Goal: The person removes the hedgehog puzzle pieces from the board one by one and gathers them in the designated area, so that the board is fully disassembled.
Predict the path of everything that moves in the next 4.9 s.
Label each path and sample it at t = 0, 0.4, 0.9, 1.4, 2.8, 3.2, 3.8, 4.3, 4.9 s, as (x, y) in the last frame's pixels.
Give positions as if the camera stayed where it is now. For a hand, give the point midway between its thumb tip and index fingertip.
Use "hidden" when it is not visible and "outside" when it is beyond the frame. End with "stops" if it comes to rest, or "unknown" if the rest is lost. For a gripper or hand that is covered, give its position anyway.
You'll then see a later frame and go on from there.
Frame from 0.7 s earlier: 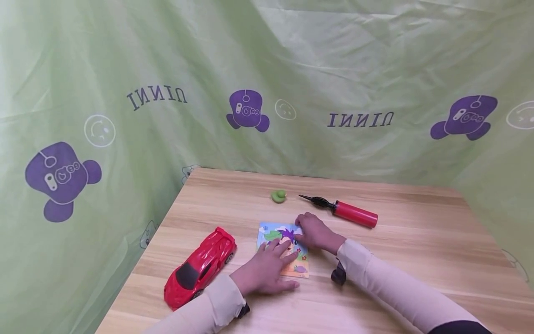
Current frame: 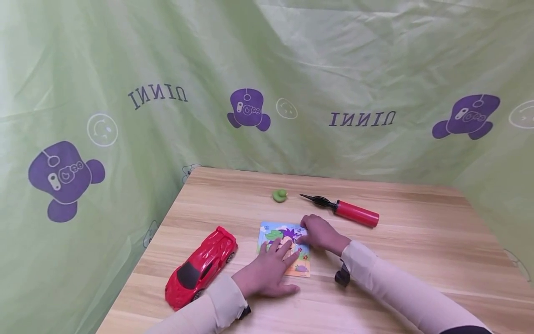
blue corner puzzle piece with butterfly: (299, 235) (312, 232) (350, 246) (345, 240) stops
edge puzzle piece with purple spikes and sky: (286, 233) (286, 233) (286, 233) (286, 233) (284, 234) (292, 226) (323, 235) stops
right hand: (300, 235) (316, 230) (348, 242) (342, 236) (282, 234) (294, 226) (325, 233) (316, 232) (269, 236)

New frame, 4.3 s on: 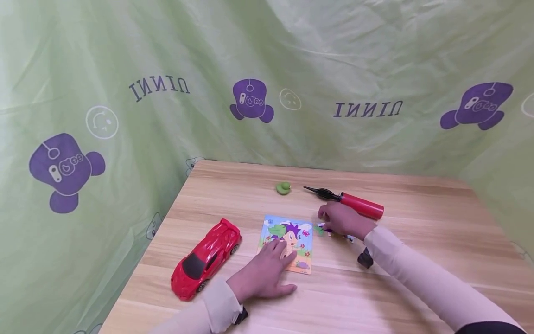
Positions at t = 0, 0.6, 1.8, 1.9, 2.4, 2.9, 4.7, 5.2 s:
hedgehog puzzle board: (285, 244) (285, 244) (285, 244) (285, 244) (282, 248) (275, 259) stops
blue corner puzzle piece with green leaf: (275, 226) (273, 226) (273, 225) (275, 225) (308, 226) (303, 227) stops
edge puzzle piece with snout and flower: (300, 244) (300, 244) (300, 244) (300, 244) (300, 244) (300, 244) (300, 248) (349, 259)
left hand: (297, 272) (291, 267) (291, 268) (291, 268) (287, 275) (281, 289) stops
right hand: (320, 224) (273, 228) (271, 222) (271, 222) (305, 221) (300, 224) (307, 247) (356, 255)

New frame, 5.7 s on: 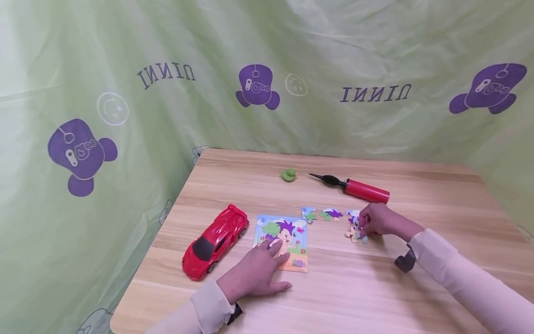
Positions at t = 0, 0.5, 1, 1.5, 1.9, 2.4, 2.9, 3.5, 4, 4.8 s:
center puzzle piece with hedgehog face: (283, 240) (283, 240) (283, 240) (280, 239) (281, 236) (329, 233) (333, 231) stops
right hand: (362, 233) (340, 237) (283, 238) (282, 242) (284, 233) (331, 230) (337, 228) (283, 232) (267, 242) (270, 236)

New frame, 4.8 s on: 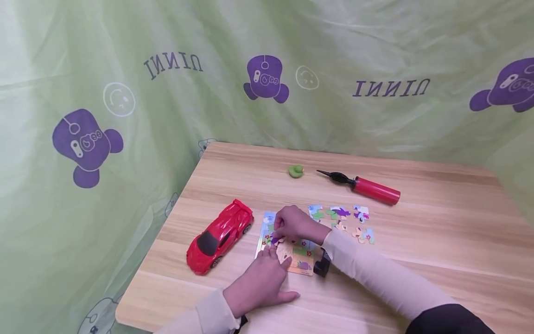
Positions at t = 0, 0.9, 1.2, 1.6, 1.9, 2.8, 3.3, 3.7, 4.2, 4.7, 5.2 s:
edge puzzle piece with purple back spikes: (273, 238) (323, 233) stops
orange corner puzzle piece with purple rock: (303, 262) (303, 262) (303, 262) (303, 262) (294, 261) (346, 238) (375, 255) stops
left hand: (294, 278) (285, 277) (284, 276) (282, 275) (280, 275) (282, 275) (282, 276) (282, 275) (270, 271) stops
right hand: (275, 233) (325, 228) (324, 227) (306, 239) (292, 258) (345, 238) (376, 251) (372, 252) (309, 253) (277, 259) (278, 263)

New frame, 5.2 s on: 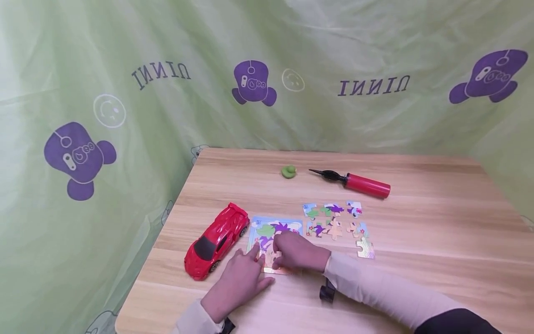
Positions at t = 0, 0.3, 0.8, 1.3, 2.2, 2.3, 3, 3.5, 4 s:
orange edge puzzle piece with hedgehog belly: (275, 261) (274, 259) (312, 243) (338, 250) hidden hidden (339, 248) stops
orange corner puzzle piece with red mushroom: hidden hidden hidden hidden hidden hidden (260, 259) (306, 250) (315, 248)
left hand: (268, 271) (268, 270) (266, 267) (266, 269) (265, 257) (264, 254) (261, 255) (267, 266) (266, 259)
right hand: (275, 263) (276, 259) (314, 243) (341, 246) (306, 248) (286, 249) (257, 258) (302, 245) (311, 241)

